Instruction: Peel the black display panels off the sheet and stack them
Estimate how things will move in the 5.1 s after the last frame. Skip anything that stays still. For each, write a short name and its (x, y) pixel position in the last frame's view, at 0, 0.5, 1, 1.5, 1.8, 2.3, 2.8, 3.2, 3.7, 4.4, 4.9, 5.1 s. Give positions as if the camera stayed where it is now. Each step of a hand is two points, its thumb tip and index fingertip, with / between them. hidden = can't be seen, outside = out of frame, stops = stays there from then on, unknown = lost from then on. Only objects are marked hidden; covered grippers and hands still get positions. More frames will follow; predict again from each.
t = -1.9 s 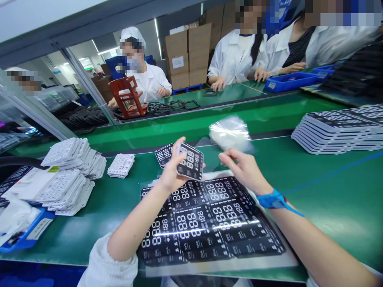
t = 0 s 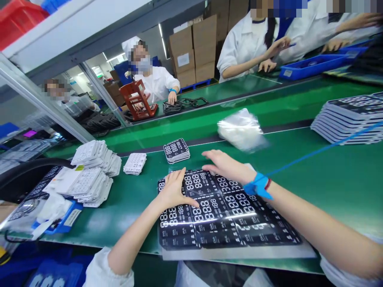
black display panel: (199, 183) (202, 184) (213, 170) (225, 150) (212, 156) (212, 159) (211, 160) (210, 161) (215, 157) (218, 158) (210, 167) (193, 151)
white plastic plate: (135, 162) (135, 162) (138, 160) (197, 147) (204, 158) (205, 159) (206, 160) (208, 161) (212, 157) (214, 158) (206, 165) hidden
left hand: (202, 205)/(187, 168) (202, 211)/(182, 166) (149, 162)/(126, 152) (207, 159)/(188, 131) (192, 146)/(211, 143) (189, 144)/(206, 138) (191, 144)/(207, 138) (198, 145)/(208, 139) (213, 156)/(217, 153) (221, 155)/(221, 153) (213, 152)/(210, 148) (187, 140)/(189, 134)
right hand: (203, 163)/(202, 155) (215, 173)/(215, 177) (227, 164)/(228, 164) (235, 148)/(234, 148) (224, 156)/(231, 153) (222, 158)/(231, 157) (221, 159)/(228, 158) (218, 160)/(227, 160) (209, 180)/(217, 182) (208, 182)/(223, 181) (214, 161)/(220, 168) (232, 145)/(234, 152)

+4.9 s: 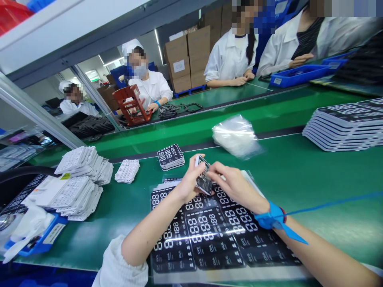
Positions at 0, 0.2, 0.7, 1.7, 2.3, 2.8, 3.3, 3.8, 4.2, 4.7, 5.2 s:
black display panel: (204, 177) (186, 159) (180, 157) (170, 153) stops
black display panel: (231, 193) (231, 193) (231, 193) (231, 193) (235, 162) (224, 164) (211, 160) (209, 162) (209, 167) stops
white plastic plate: (127, 170) (127, 170) (127, 170) (127, 170) (127, 170) (129, 171) (130, 151) (200, 169) (201, 169) (201, 168) (204, 169)
clear plastic film: hidden (213, 154) (228, 152) (200, 166) hidden hidden hidden hidden hidden hidden hidden
left hand: (207, 161)/(204, 156) (180, 148)/(182, 141) unknown
right hand: (209, 170)/(214, 178) (226, 153)/(229, 160) (241, 143)/(234, 145) (221, 174)/(219, 170) (252, 154)/(256, 160) (240, 157)/(242, 162) (225, 162)/(228, 161) (221, 162)/(230, 161) (222, 166)/(232, 165) (221, 167)/(232, 166) (219, 168)/(230, 167)

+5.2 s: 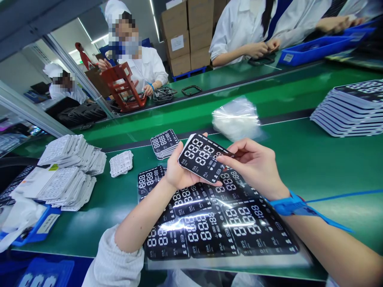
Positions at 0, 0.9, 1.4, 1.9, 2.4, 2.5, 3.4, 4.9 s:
black display panel: (204, 158) (211, 158) (213, 173) (209, 169) (159, 135) (161, 138) (163, 140) (163, 140)
black display panel: hidden hidden hidden hidden (225, 184) (225, 184) (225, 184) (205, 149)
white plastic plate: (200, 159) (209, 157) (210, 164) (204, 166) hidden hidden hidden hidden
white plastic plate: (121, 163) (121, 163) (121, 163) (121, 163) (121, 163) (121, 163) (121, 163) (124, 141)
clear plastic film: hidden hidden hidden hidden (223, 145) (220, 146) (224, 122) hidden
left hand: (183, 141)/(206, 135) (210, 152)/(216, 151) (214, 152)/(221, 154) (217, 153)/(216, 151) (155, 133)/(148, 126) (159, 136)/(145, 129) (195, 216)/(184, 168) (138, 151)/(118, 134)
right hand: (217, 158)/(229, 156) (205, 183)/(214, 187) (203, 190)/(217, 185) (203, 173)/(217, 179) (237, 133)/(236, 143) (234, 135)/(236, 145) (213, 134)/(216, 130) (221, 152)/(224, 149)

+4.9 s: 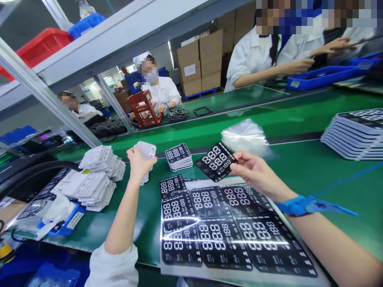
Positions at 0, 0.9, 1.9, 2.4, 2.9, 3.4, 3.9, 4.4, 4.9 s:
black display panel: (216, 162) (216, 166) (216, 170) (215, 170) (215, 170) (216, 174) (219, 166) (219, 169) (219, 181)
white plastic plate: (146, 151) (206, 166) (206, 167) (208, 168) (210, 170) (212, 172) (215, 167) (216, 170) (214, 172)
left hand: (157, 160)/(142, 145) (195, 152)/(208, 147) (194, 153)/(208, 146) (194, 154)/(209, 146) (196, 153)/(209, 146) (215, 162)/(216, 155) (218, 167)/(222, 161) (223, 167)/(223, 163) (223, 166)/(223, 163)
right hand: (230, 165)/(233, 163) (227, 166)/(241, 166) (226, 170)/(239, 169) (224, 171)/(237, 170) (223, 171)/(236, 171) (215, 184)/(228, 177) (211, 185)/(219, 194) (209, 189)/(226, 194) (212, 187)/(223, 195)

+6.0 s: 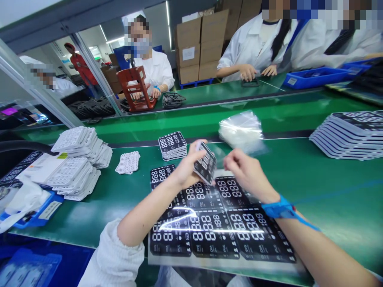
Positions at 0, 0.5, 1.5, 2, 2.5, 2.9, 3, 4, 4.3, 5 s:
black display panel: (205, 163) (192, 154) (171, 140) stops
black display panel: (163, 175) (163, 175) (163, 175) (163, 175) (163, 175) (176, 184) (177, 185) (227, 142) (223, 147) (211, 160)
white plastic plate: (127, 162) (127, 162) (127, 162) (127, 162) (127, 162) (127, 162) (127, 162) (142, 138) (191, 153) (198, 158)
clear plastic film: (220, 155) (223, 156) (229, 134) hidden hidden hidden hidden hidden hidden hidden
right hand: (225, 160)/(228, 166) (239, 145)/(242, 153) (215, 142)/(216, 136) (182, 177)/(181, 166) (180, 180)/(184, 177) (179, 181)/(179, 175) (181, 182)/(180, 177) (231, 150)/(227, 150) (229, 151)/(229, 152) (223, 159)/(228, 159)

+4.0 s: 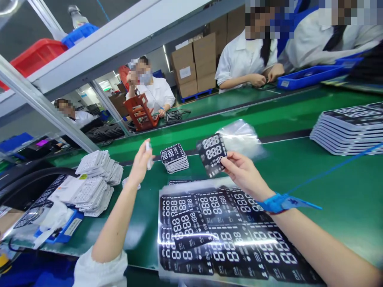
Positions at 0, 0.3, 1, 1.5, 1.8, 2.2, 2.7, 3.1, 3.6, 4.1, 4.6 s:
black display panel: (212, 155) (211, 159) (206, 170) (205, 171) (205, 171) (210, 175) (210, 179) (170, 149) (175, 153) (171, 154) (171, 154)
white plastic plate: (148, 155) (193, 164) (198, 168) (200, 170) (202, 170) (204, 171) (205, 172) hidden hidden hidden hidden
left hand: (154, 152)/(152, 143) (185, 154)/(202, 150) (187, 157)/(210, 153) (189, 156)/(211, 154) (189, 157)/(210, 153) (208, 164)/(215, 161) (214, 169)/(217, 166) (166, 144)/(168, 138) (172, 152)/(160, 144) (185, 189)/(180, 167) (197, 225)/(187, 184)
right hand: (221, 160)/(221, 160) (220, 161)/(223, 161) (218, 169)/(222, 168) (216, 169)/(220, 169) (216, 169)/(220, 170) (203, 191)/(214, 185) (202, 185)/(214, 193) (235, 150)/(239, 158) (232, 150)/(236, 159) unknown

